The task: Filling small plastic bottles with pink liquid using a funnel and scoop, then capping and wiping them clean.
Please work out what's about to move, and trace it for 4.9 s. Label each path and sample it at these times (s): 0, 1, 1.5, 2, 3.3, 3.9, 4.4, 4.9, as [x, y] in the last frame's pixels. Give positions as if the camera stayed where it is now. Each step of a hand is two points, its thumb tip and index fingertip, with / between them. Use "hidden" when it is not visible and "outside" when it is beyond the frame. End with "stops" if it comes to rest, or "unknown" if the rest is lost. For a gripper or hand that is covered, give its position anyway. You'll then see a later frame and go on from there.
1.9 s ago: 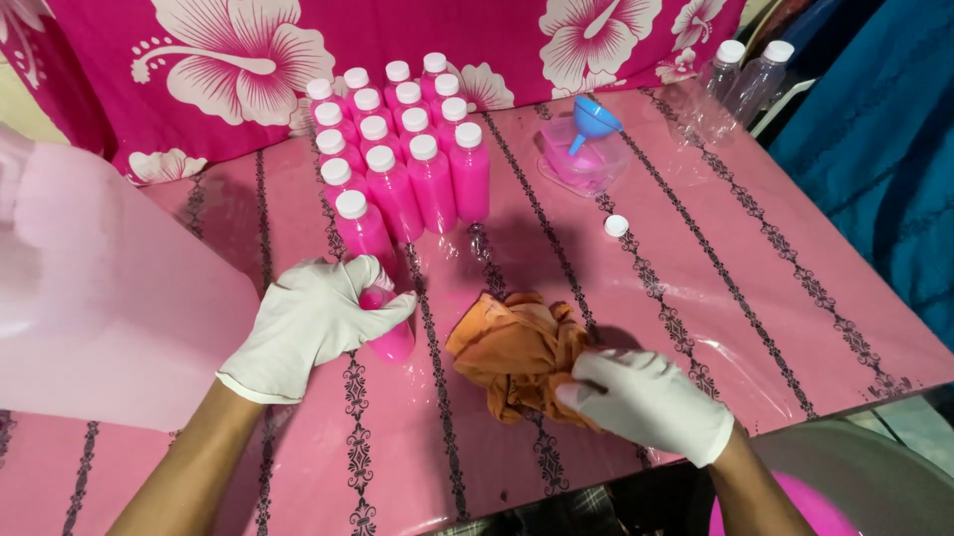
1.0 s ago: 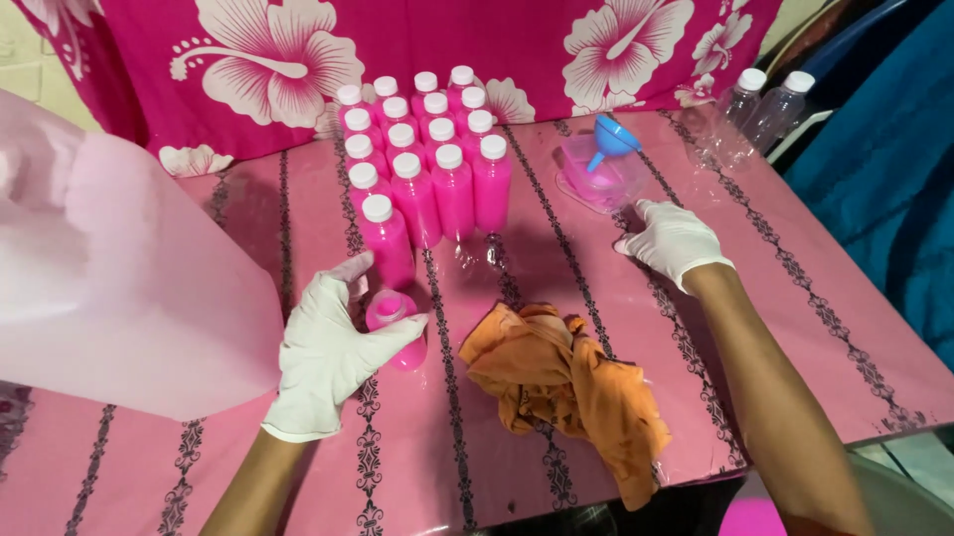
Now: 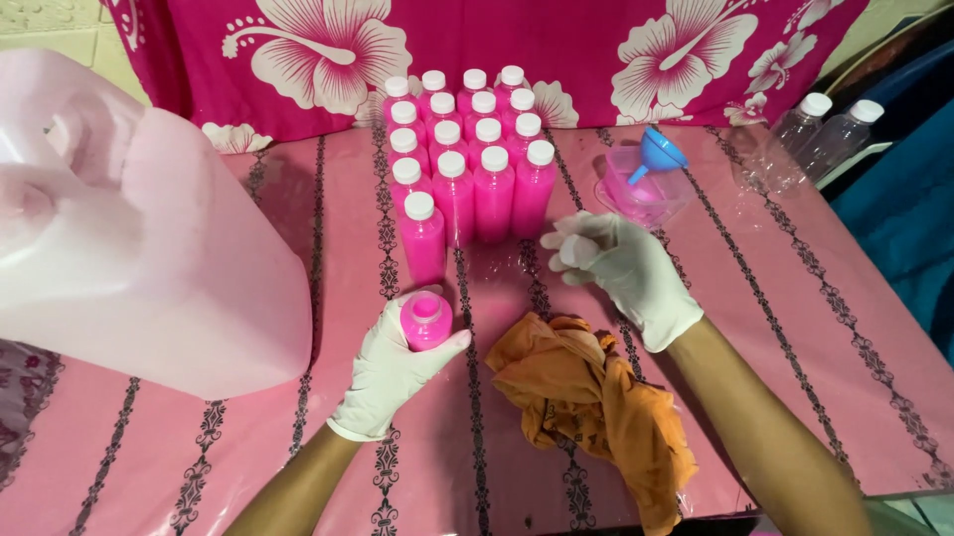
small bottle of pink liquid: [426, 323] [436, 356] [435, 353] [448, 343] [449, 345] [453, 351] [458, 350] [446, 355]
white bottle cap: [578, 252] [446, 339] [444, 337] [450, 327] [445, 329] [449, 337] [444, 335] [440, 338]
left hand: [466, 347]/[430, 297] [498, 357]/[485, 309] [483, 346]/[496, 297] [494, 360]/[473, 319] [458, 327]/[481, 310] [459, 349]/[462, 373] [428, 348]/[472, 328] [505, 352]/[487, 313]
right hand: [565, 251]/[561, 228] [442, 348]/[438, 332] [455, 341]/[472, 342] [449, 316]/[436, 284] [437, 359]/[444, 333] [421, 357]/[426, 313] [443, 352]/[465, 348] [443, 334]/[459, 346]

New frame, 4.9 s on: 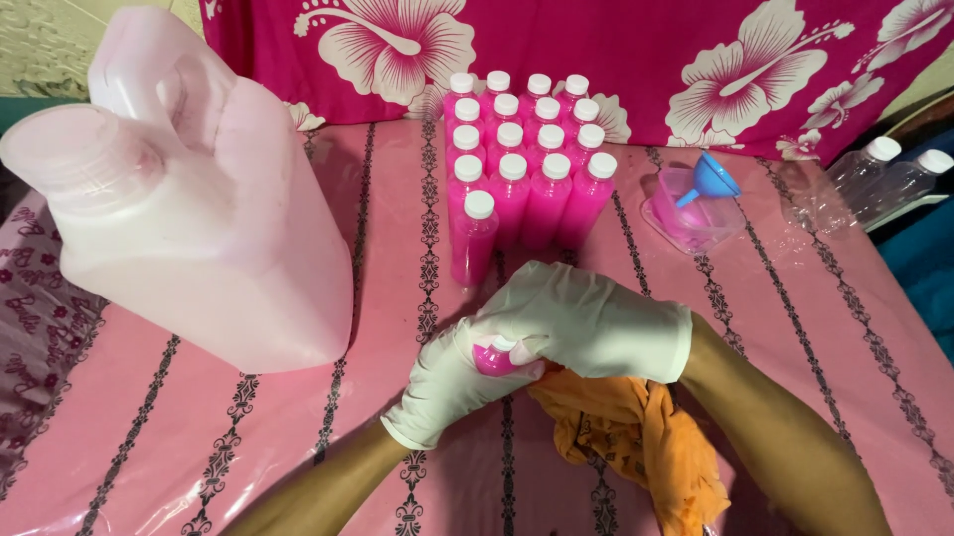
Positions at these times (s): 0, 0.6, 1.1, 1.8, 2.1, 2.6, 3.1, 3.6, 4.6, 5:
orange cloth: [634, 426] [634, 426] [634, 426] [634, 426] [634, 426] [634, 426] [634, 426] [634, 426] [631, 422] [657, 426]
small bottle of pink liquid: [495, 357] [493, 357] [488, 351] [487, 353] [482, 351] [480, 348] [528, 315] [520, 251] [516, 237] [516, 237]
white bottle cap: [504, 341] [501, 341] [499, 334] hidden hidden hidden hidden hidden [525, 202] [525, 202]
left hand: [558, 361]/[538, 319] [540, 357]/[536, 339] [531, 364]/[533, 336] [495, 297]/[486, 302] [444, 338]/[439, 352] [465, 337]/[496, 324] [509, 342]/[469, 267] [480, 314]/[461, 269] [466, 311]/[464, 274] [570, 430]/[562, 376]
right hand: [504, 337]/[522, 351] [504, 330]/[525, 339] [490, 364]/[536, 346] [459, 360]/[517, 331] [445, 351]/[516, 317] [451, 341]/[514, 310] [510, 303]/[545, 278] [502, 235]/[535, 224] [568, 405]/[586, 315] [640, 388]/[627, 358]

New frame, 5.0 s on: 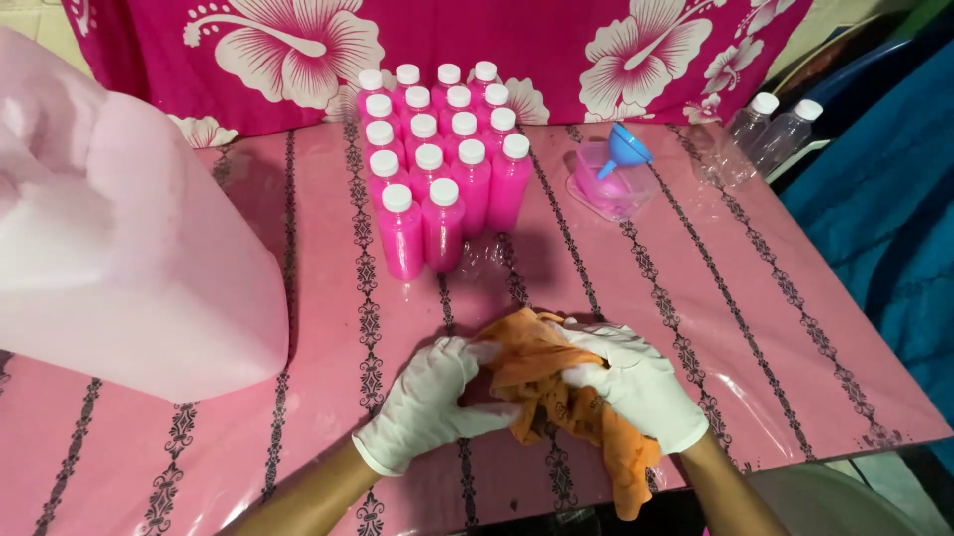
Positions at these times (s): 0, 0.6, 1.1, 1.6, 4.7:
orange cloth: [566, 384] [582, 381] [596, 384] [657, 380] [675, 464]
left hand: [515, 406]/[502, 357] [548, 370]/[537, 314] [583, 465]/[544, 445] [496, 378]/[481, 386] [396, 476]/[410, 436]
right hand: [574, 356]/[562, 330] [573, 386]/[612, 329] [668, 378]/[656, 375] [797, 341]/[791, 346] [661, 285]/[687, 311]

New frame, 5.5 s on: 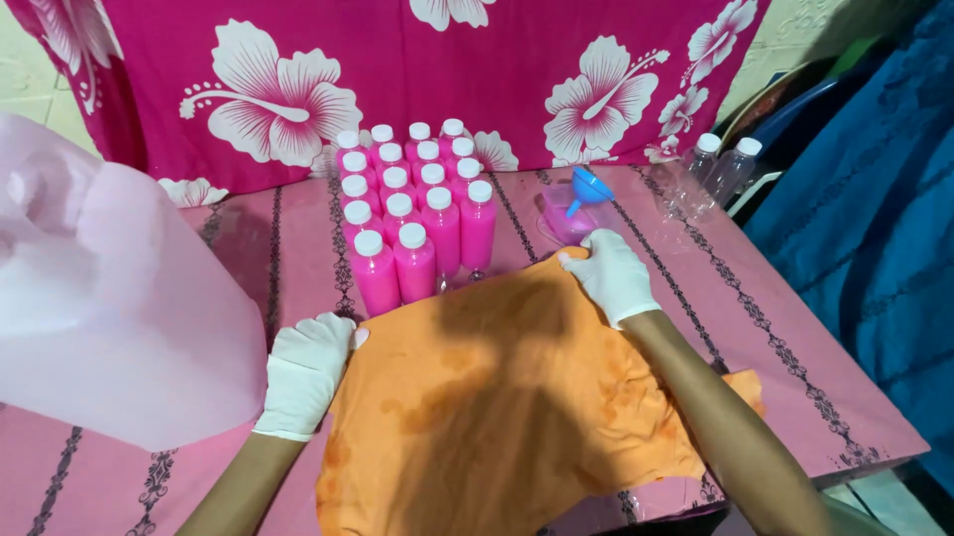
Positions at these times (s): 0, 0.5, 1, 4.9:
left hand: [362, 333]/[340, 336] [429, 395]/[401, 337] [466, 398]/[441, 332] unknown
right hand: [561, 258]/[583, 255] [510, 320]/[530, 284] [443, 365]/[444, 317] [790, 439]/[781, 407]

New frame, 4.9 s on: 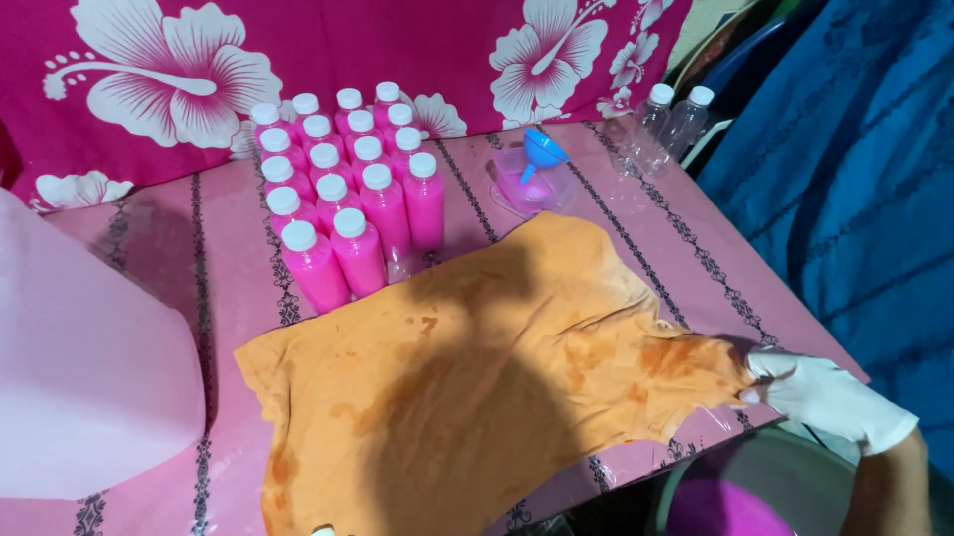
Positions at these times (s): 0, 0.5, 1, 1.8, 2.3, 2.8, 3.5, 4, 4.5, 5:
orange cloth: [470, 380] [476, 383] [486, 388] [464, 349] [458, 352] [459, 368] [468, 365] [494, 357] [498, 347] [560, 320]
right hand: [752, 395]/[742, 364] [740, 408]/[751, 431] [770, 333]/[775, 400] [582, 341]/[586, 294] [555, 237]/[553, 235] [593, 260]/[608, 263] [550, 267]/[565, 264] [333, 510]/[333, 444] [368, 434]/[362, 422] [557, 377]/[552, 395]

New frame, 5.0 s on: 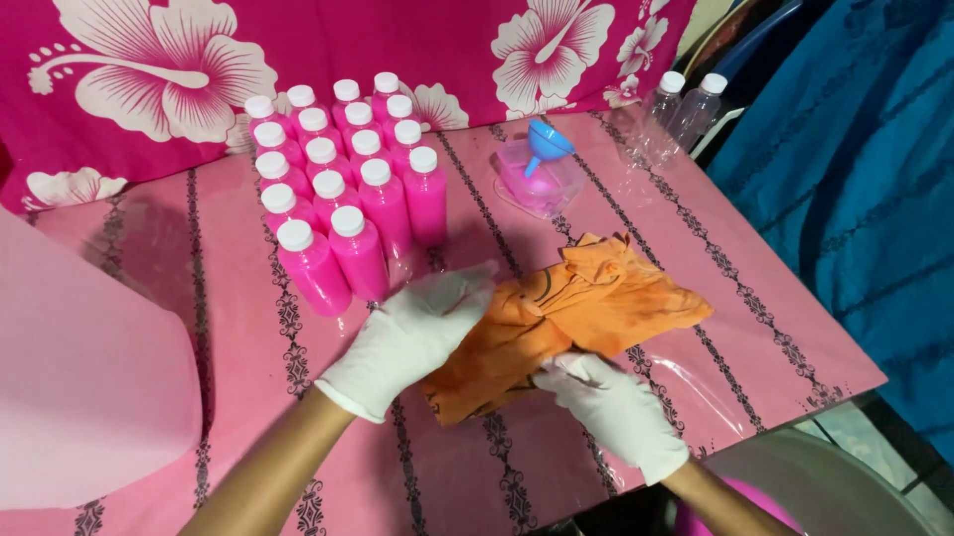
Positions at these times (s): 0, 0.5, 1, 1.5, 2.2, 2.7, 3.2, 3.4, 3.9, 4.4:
orange cloth: [559, 316] [565, 315] [587, 285] [629, 295] [644, 302] [627, 302] [654, 234] [667, 227] [662, 232] [628, 245]
left hand: [468, 309]/[486, 278] [392, 329]/[436, 315] [569, 220]/[573, 179] [639, 287]/[637, 230] [643, 306]/[655, 259] [587, 383]/[598, 312] [403, 384]/[388, 315] [368, 366]/[350, 308] [360, 367]/[354, 336] [343, 359]/[345, 335]
right hand: [556, 373]/[551, 391] [444, 429]/[475, 381] [620, 289]/[626, 274] [656, 274]/[659, 243] [687, 290]/[697, 261] [635, 267]/[650, 237] [635, 231]/[664, 189] [613, 242]/[651, 196] [634, 201]/[678, 171] [593, 221]/[638, 187]

